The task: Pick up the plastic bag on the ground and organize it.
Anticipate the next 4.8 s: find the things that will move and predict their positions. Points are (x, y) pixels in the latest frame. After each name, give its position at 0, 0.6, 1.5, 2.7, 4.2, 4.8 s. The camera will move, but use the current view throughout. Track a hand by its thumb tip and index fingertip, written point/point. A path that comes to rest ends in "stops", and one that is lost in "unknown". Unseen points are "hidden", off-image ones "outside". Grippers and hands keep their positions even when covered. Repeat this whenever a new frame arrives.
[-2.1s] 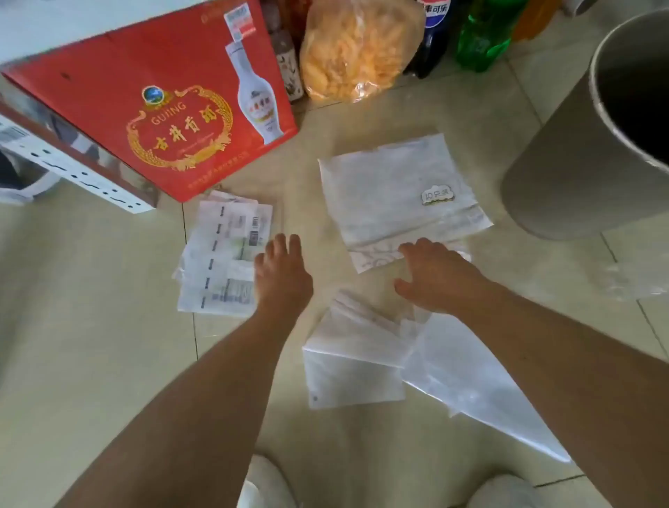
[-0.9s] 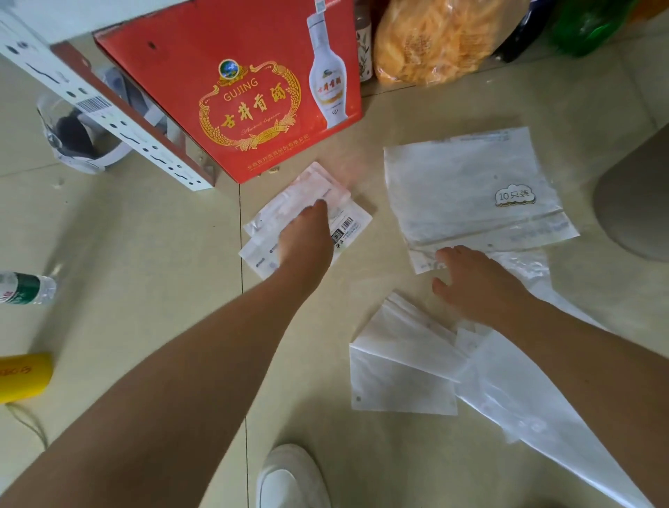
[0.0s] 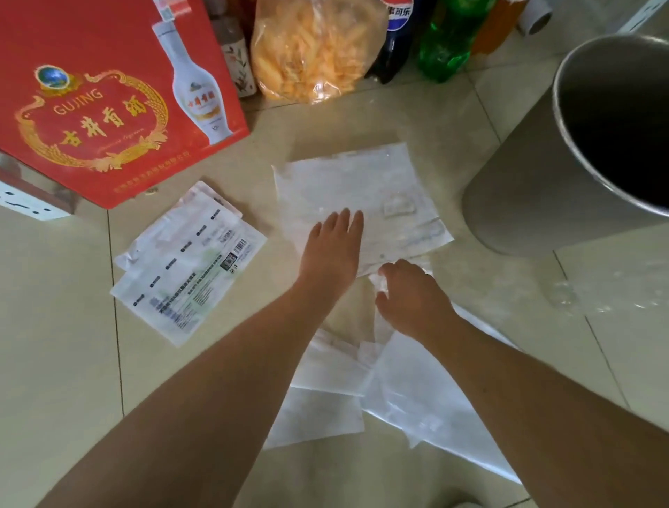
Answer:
thin clear plastic bag: (350, 209) (328, 206) hidden hidden hidden hidden
large frosted plastic bag with logo: (361, 204) (360, 197) (292, 118) (254, 143) (152, 84) (175, 79)
small plastic bag with printed text and barcode: (190, 270) (190, 270) (190, 270) (326, 231) (168, 187) (186, 181)
small white plastic pouch: (167, 223) (167, 223) (167, 223) (167, 223) (247, 240) (263, 253)
left hand: (345, 249)/(355, 206) (337, 251)/(347, 215) (218, 187)/(243, 176) (206, 210)/(225, 203) (135, 184)/(139, 191) (162, 182)/(166, 189)
right hand: (381, 290)/(382, 275) (387, 293)/(384, 279) (241, 303)/(239, 285) (317, 259)/(316, 262) (241, 306)/(248, 282) (284, 298)/(277, 299)

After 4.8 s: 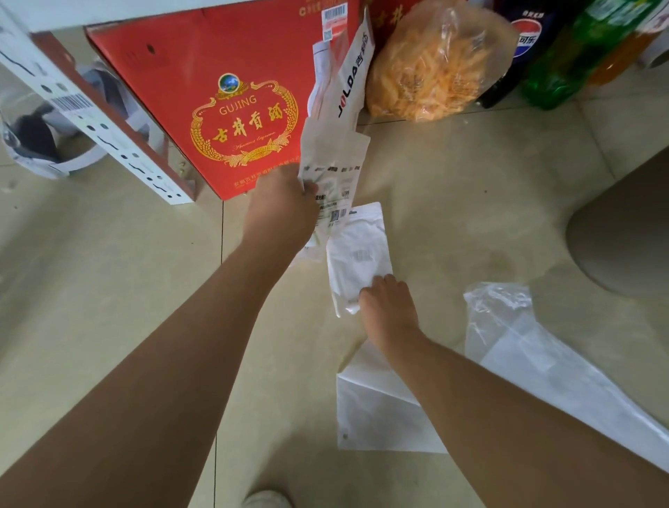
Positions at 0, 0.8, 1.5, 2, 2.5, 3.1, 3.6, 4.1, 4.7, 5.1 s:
large frosted plastic bag with logo: (343, 89) (402, 103) (359, 221) (362, 213) (417, 163) (463, 151) (486, 171) (498, 171) (549, 151) (501, 152)
small plastic bag with printed text and barcode: (332, 178) (380, 195) hidden hidden hidden hidden hidden hidden hidden hidden
small white plastic pouch: (359, 257) (423, 180) (375, 281) (379, 270) (445, 201) (491, 184) (504, 202) (514, 198) (574, 187) (516, 184)
folded frosted plastic bag: (378, 403) (378, 403) (384, 405) (391, 380) (432, 272) (467, 254) (476, 275) (480, 284) hidden hidden
crumpled clear plastic bag: (500, 314) (500, 314) (500, 314) (500, 314) (500, 314) (500, 314) (500, 314) (539, 302) (496, 239) (464, 258)
large white folded plastic bag: (565, 377) (565, 377) (565, 377) (565, 377) (565, 377) (565, 377) (565, 377) (565, 377) (565, 377) (571, 436)
left hand: (308, 178)/(310, 184) (398, 181)/(398, 204) (340, 296)/(339, 306) (345, 281)/(347, 292) (417, 245)/(415, 256) (460, 227)/(441, 228) (480, 240)/(452, 234) (484, 241)/(466, 243) (538, 240)/(511, 242) (479, 236)/(480, 244)
right hand: (377, 303)/(368, 303) (391, 235)/(387, 214) (391, 384)/(398, 346) (430, 375)/(418, 369) (473, 269)/(464, 280) (510, 318)/(503, 278) (538, 420)/(558, 366) (585, 360)/(567, 349) (494, 304)/(484, 271) (523, 402)/(564, 345)

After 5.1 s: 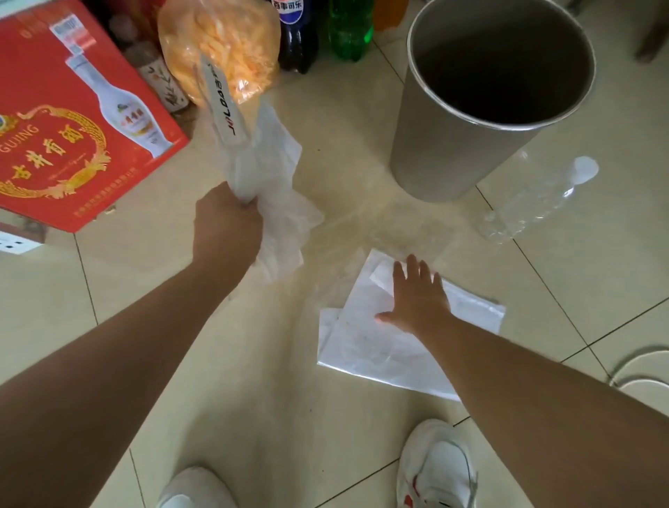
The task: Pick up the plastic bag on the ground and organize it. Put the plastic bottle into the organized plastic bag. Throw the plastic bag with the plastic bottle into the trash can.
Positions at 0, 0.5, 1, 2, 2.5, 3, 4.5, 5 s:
large frosted plastic bag with logo: (226, 120) (241, 118) (228, 105) (218, 77) (329, 115) (406, 143) (332, 85) (317, 26)
crumpled clear plastic bag: (284, 215) (292, 220) (286, 198) hidden hidden hidden hidden hidden
large white folded plastic bag: (408, 325) (397, 317) (324, 197) (329, 149) (397, 218) (456, 262) (409, 234) (399, 210)
clear plastic bottle with white cap: (538, 201) (538, 201) (538, 201) (538, 201) (538, 201) (538, 201) (371, 184) (359, 149)
gray trash can with metal rim: (486, 89) (486, 89) (486, 89) (486, 89) (486, 89) (486, 89) (486, 89) (470, 112)
left hand: (247, 195)/(253, 200) (255, 198)/(260, 208) (251, 187)/(259, 195) (259, 162)/(260, 176) (343, 190)/(339, 204) (402, 223)/(406, 229) (408, 196)/(369, 178) (409, 162)/(351, 131)
right hand: (377, 313)/(399, 257) (401, 280)/(396, 272) (334, 181)/(336, 199) (291, 195)/(279, 204) (429, 225)/(434, 216) (522, 191)/(624, 192) (450, 126)/(474, 78) (468, 162)/(457, 146)

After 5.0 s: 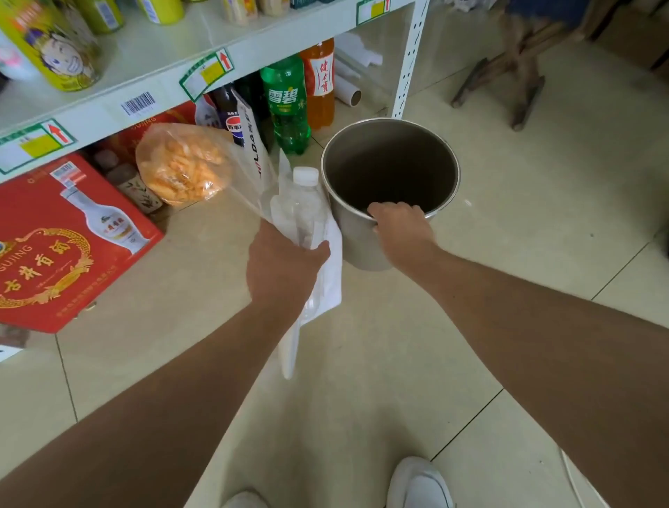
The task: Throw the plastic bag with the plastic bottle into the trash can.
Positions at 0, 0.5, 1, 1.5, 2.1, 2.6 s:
large frosted plastic bag with logo: (251, 162) (419, 155) (405, 188) (390, 238) (367, 259) (369, 256)
large white folded plastic bag: (319, 278) (266, 224) (281, 231) (317, 230) (303, 259) (304, 253)
clear plastic bottle with white cap: (306, 225) (394, 245) (391, 253) (378, 278) (364, 304) (352, 299)
gray trash can with metal rim: (389, 186) (382, 267) (375, 283) (354, 259) (336, 278) (338, 276)
left hand: (331, 238)/(287, 222) (368, 240)/(376, 200) (381, 275)/(375, 250) (362, 295)/(359, 288) (351, 330)/(346, 316) (340, 311)/(338, 308)
right hand: (384, 228)/(374, 217) (366, 288)/(368, 288) (384, 305)/(387, 317) (388, 314)/(384, 328) (380, 331)/(363, 343) (355, 359)/(367, 349)

